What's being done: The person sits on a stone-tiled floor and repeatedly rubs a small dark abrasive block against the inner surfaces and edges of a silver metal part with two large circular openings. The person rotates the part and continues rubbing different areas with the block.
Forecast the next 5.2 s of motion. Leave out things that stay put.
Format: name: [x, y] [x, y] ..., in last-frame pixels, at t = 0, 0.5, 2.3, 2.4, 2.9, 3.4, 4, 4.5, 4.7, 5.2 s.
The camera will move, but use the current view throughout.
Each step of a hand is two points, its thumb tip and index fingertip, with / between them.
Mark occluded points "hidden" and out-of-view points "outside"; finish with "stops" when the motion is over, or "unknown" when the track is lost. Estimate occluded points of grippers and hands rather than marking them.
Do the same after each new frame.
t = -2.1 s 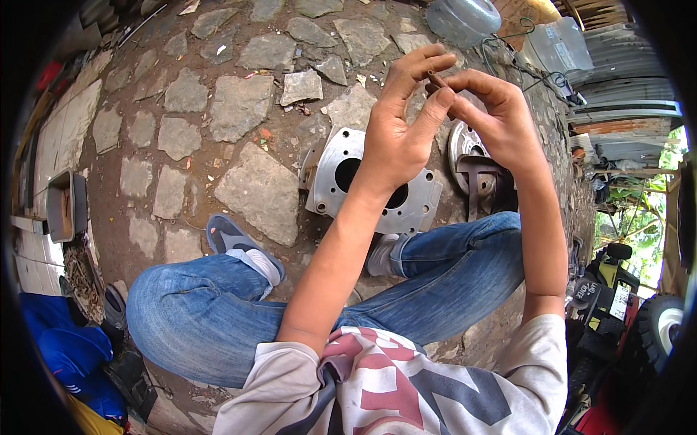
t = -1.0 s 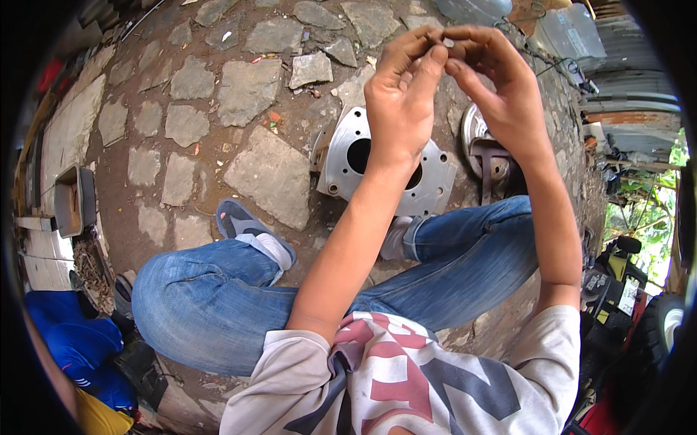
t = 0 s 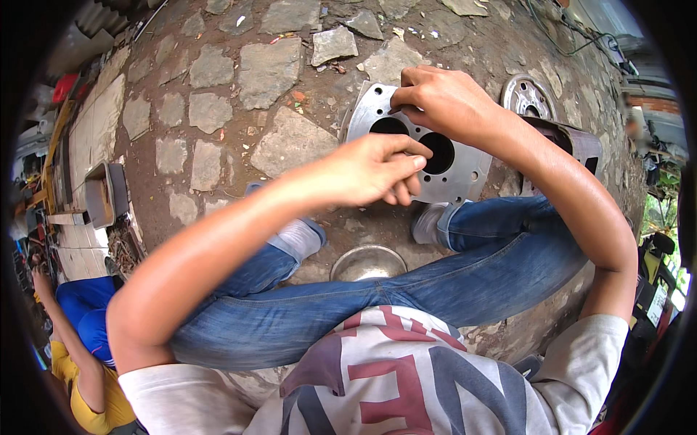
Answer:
small piece of reddish-brown sandpaper: [396, 109] [386, 109] hidden hidden [430, 78] [456, 55] [457, 49] [477, 67] [481, 81] [486, 73]
left hand: [426, 161]/[428, 161] [389, 126]/[391, 117] [398, 121]/[398, 121] [397, 121]/[398, 121] [459, 136]/[455, 113] [495, 125]/[495, 111] [471, 88]/[439, 62] [474, 68]/[462, 61] [470, 70]/[458, 60] [456, 83]/[450, 63]
right hand: [411, 111]/[403, 103] [401, 105]/[391, 99] [401, 114]/[393, 104] [402, 113]/[393, 104] [445, 71]/[430, 54] [471, 60]/[456, 49] [463, 54]/[459, 48] [491, 64]/[486, 54] [500, 56]/[496, 45] [502, 40]/[499, 22]

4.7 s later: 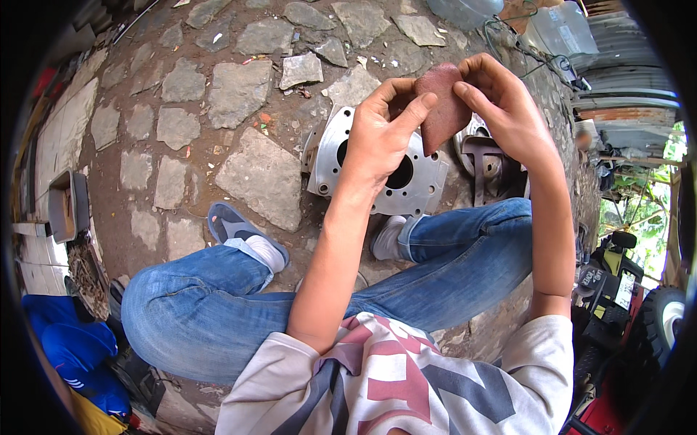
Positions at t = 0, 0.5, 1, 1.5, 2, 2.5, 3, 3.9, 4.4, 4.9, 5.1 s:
small piece of reddish-brown sandpaper: [441, 105] [445, 99] [403, 102] [414, 110] [425, 136] [426, 137] [424, 138] [419, 139] stops
left hand: [434, 97]/[424, 88] [421, 107]/[416, 91] [389, 84]/[369, 76] [406, 95]/[402, 79] [416, 99]/[414, 99] [414, 98]/[414, 98] [413, 99]/[414, 99] [404, 96]/[407, 101] [412, 104]/[412, 101] [408, 103]/[407, 96] [408, 105]/[405, 97]
right hand: [458, 85]/[455, 76] [461, 71]/[460, 56] [411, 121]/[405, 84] [429, 89]/[427, 77] [432, 97]/[429, 89] [431, 102]/[428, 92] stops

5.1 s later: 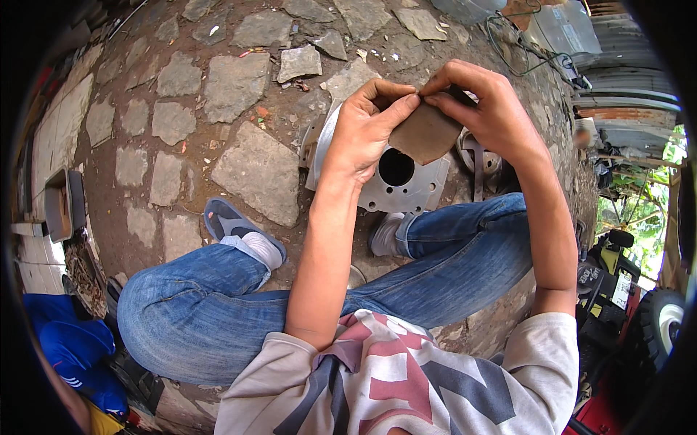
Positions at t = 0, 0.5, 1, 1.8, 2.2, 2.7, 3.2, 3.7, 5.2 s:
small piece of reddish-brown sandpaper: [425, 129] [429, 126] [431, 122] [425, 111] [420, 105] [424, 102] [419, 91] [427, 88] [432, 86]
left hand: [413, 100]/[409, 91] [415, 98]/[413, 91] [412, 96]/[412, 87] [409, 87]/[408, 78] [402, 86]/[406, 77] [407, 87]/[412, 76] [408, 87]/[410, 75] [416, 88]/[425, 73] [444, 100]/[435, 79]

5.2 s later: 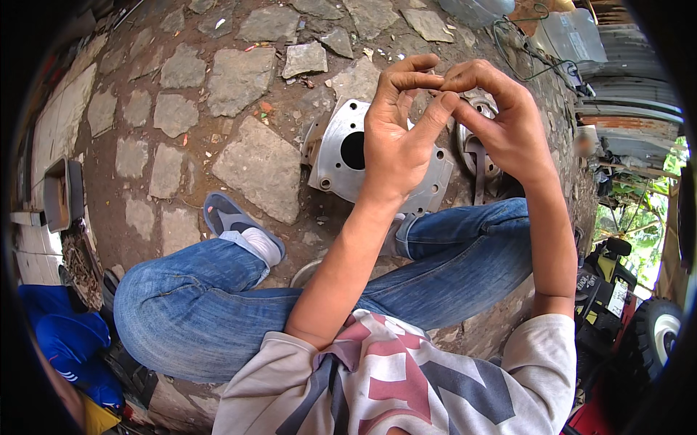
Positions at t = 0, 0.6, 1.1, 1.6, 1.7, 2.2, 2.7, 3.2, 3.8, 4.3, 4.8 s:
small piece of reddish-brown sandpaper: [441, 87] [454, 98] [437, 90] [392, 113] [381, 117] [363, 123] hidden hidden hidden hidden hidden
left hand: [453, 102]/[445, 81] [458, 112]/[455, 90] [432, 100]/[432, 83] [383, 142]/[380, 126] [369, 150]/[365, 135] [368, 137]/[361, 119] [370, 140]/[375, 127] [373, 136]/[368, 125] [376, 132]/[368, 123] stops
right hand: [447, 104]/[448, 85] [452, 114]/[445, 91] [444, 107]/[433, 84] [409, 115]/[403, 105] [397, 118]/[391, 110] [375, 125]/[373, 116] [371, 124]/[370, 114] [371, 123]/[361, 115] [373, 128]/[363, 120] stops

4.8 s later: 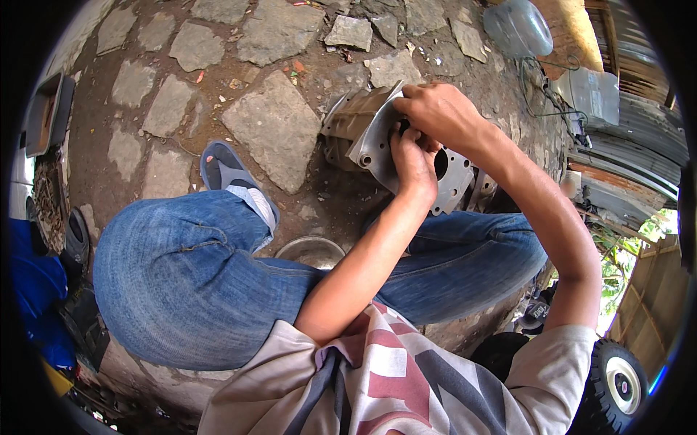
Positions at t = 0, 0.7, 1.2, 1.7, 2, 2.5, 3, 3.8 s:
left hand: [417, 122]/[410, 112] [414, 123]/[416, 118] [388, 120]/[419, 118] [385, 119]/[417, 117] stops
right hand: [416, 122]/[407, 109] [408, 121]/[411, 108] [410, 123]/[411, 106] [419, 119]/[418, 110] [420, 117]/[420, 102] [415, 120]/[407, 102] [423, 118]/[413, 105] [422, 127]/[413, 119]

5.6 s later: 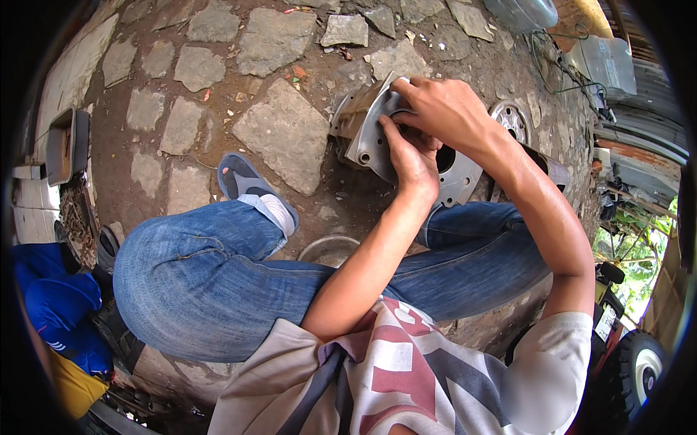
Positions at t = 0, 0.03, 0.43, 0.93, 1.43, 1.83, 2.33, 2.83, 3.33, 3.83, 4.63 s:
right hand: [410, 112]/[412, 97] [412, 113]/[416, 99] [408, 108]/[406, 90] [416, 110]/[410, 93] [410, 109]/[405, 96] [409, 109]/[406, 95] [405, 112]/[408, 99] [406, 103]/[407, 91] [404, 110]/[398, 87] [404, 106]/[408, 91] [405, 114]/[399, 94]

